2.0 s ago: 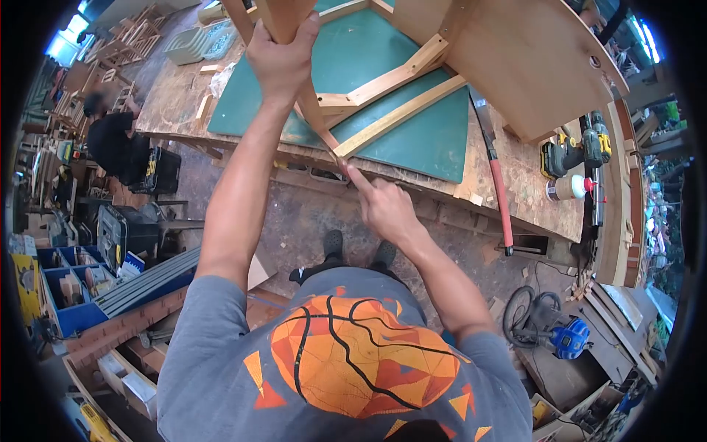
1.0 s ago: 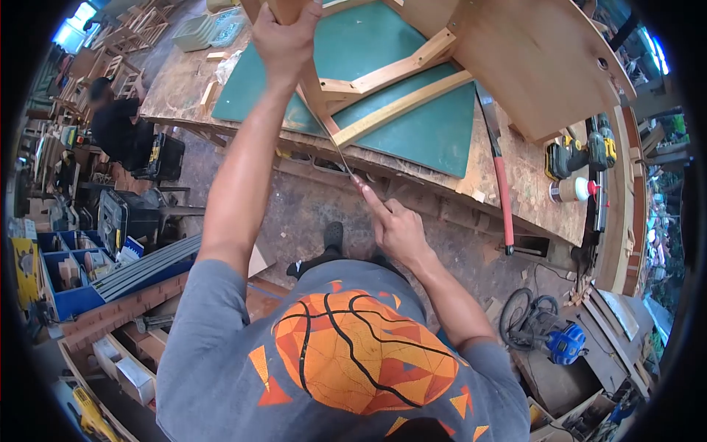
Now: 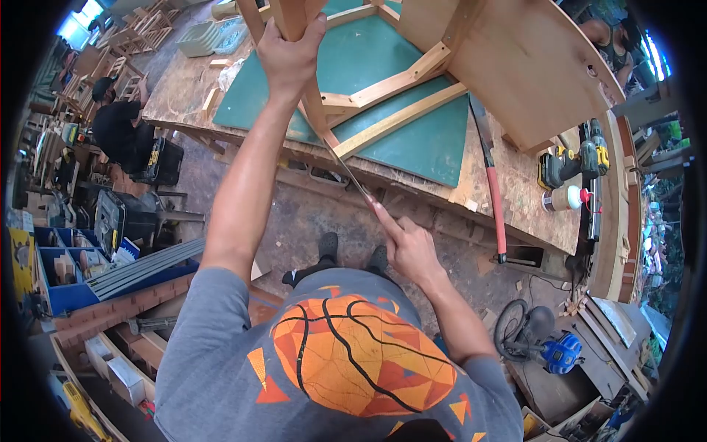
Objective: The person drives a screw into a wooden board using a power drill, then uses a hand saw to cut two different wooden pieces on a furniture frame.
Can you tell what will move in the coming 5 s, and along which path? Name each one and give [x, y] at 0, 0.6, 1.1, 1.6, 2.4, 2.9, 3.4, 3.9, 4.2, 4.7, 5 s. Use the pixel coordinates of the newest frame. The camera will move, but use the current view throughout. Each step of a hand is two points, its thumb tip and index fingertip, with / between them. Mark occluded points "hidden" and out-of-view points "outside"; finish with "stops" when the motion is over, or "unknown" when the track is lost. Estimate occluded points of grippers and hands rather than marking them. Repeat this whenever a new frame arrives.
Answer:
small hand saw with reddish wooden handle: [369, 199] [363, 190] [366, 191] [367, 193] [365, 187] [367, 187] [363, 187] [347, 172] [353, 177] [359, 188] [358, 187]
left hand: [321, 17]/[308, 26] [315, 15]/[305, 22] [324, 26]/[306, 29] [323, 135]/[313, 135] [326, 137]/[311, 142] [324, 136]/[316, 139] [326, 138]/[310, 142] [326, 137]/[309, 144] [326, 139]/[312, 145] [318, 8]/[311, 7] [316, 4]/[306, 11]
right hand: [386, 232]/[371, 200] [384, 222]/[369, 192] [393, 229]/[377, 198] [390, 228]/[379, 201] [387, 224]/[374, 190] [388, 227]/[374, 187] [382, 221]/[370, 189] [370, 209]/[355, 173] [378, 214]/[360, 177] [378, 226]/[368, 194] [379, 226]/[368, 197]

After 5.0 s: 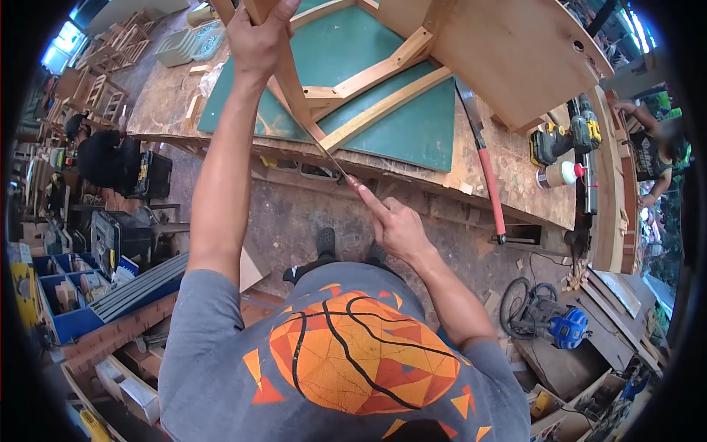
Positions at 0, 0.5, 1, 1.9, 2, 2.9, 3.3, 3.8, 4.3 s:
small hand saw with reddish wooden handle: [350, 180] [332, 159] [354, 180] [335, 166] [329, 158] [347, 177] [339, 171] [343, 172] [323, 150]
left hand: outside/[282, 7] outside/[280, 7] outside outside outside [278, 18]/[266, 15] [277, 18]/[265, 13] [278, 16]/[266, 12] [280, 22]/[266, 14]
right hand: [375, 218]/[362, 189] [363, 197]/[343, 163] [375, 215]/[358, 180] [362, 195]/[347, 168] [352, 191]/[340, 164] [364, 210]/[351, 182] [357, 198]/[345, 170] [363, 202]/[352, 176] [344, 185]/[333, 156]

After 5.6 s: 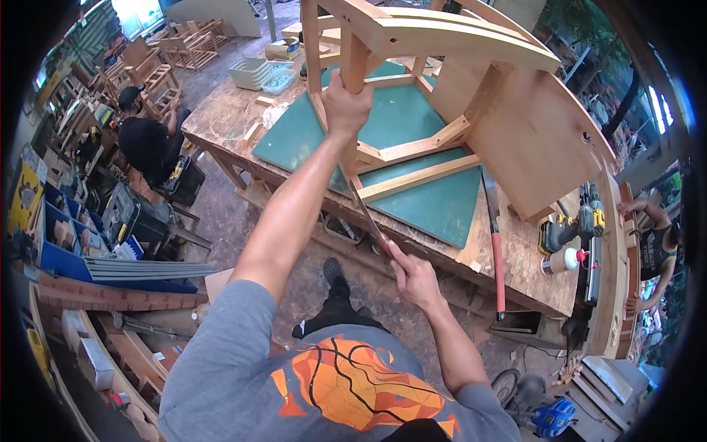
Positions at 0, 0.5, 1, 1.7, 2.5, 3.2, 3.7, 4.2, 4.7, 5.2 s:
small hand saw with reddish wooden handle: [383, 242] [376, 238] [396, 254] [388, 293] [377, 223] [366, 207] [373, 227] [364, 233] [370, 220] [366, 216]
left hand: [366, 84]/[352, 80] [365, 83]/[352, 82] [366, 85]/[351, 81] [344, 257]/[347, 258] [352, 121]/[329, 99] [390, 56]/[362, 38] stops
right hand: [392, 267]/[388, 243] [383, 261]/[382, 238] [404, 281]/[404, 256] [407, 319]/[404, 302] [387, 251]/[383, 222] [376, 238]/[372, 210] [378, 253]/[375, 225] [374, 262]/[371, 235] [375, 249]/[373, 220] [373, 247]/[370, 215]

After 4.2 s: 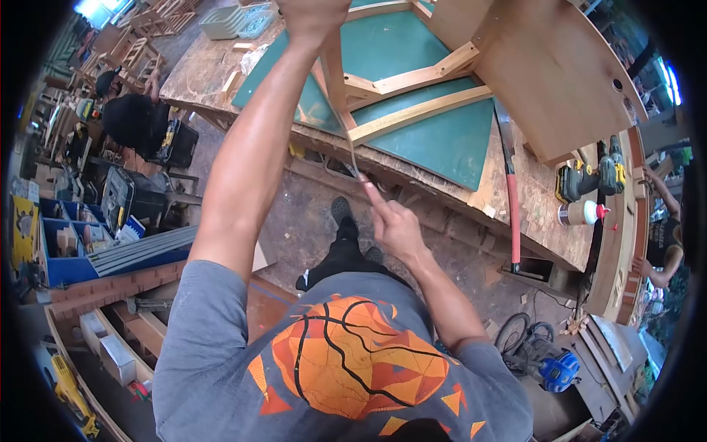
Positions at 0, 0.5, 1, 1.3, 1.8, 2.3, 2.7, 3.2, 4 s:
small hand saw with reddish wooden handle: [361, 179] [366, 164] [361, 160] [357, 154] [365, 167] [355, 151] [366, 170] [361, 165] [361, 164]
right hand: [375, 211]/[369, 181] [374, 197]/[370, 164] [372, 195]/[365, 159] [371, 191]/[363, 155] [375, 202]/[368, 162] [370, 192]/[363, 155] [378, 210]/[373, 172] [372, 197]/[365, 163] [371, 193]/[363, 156]

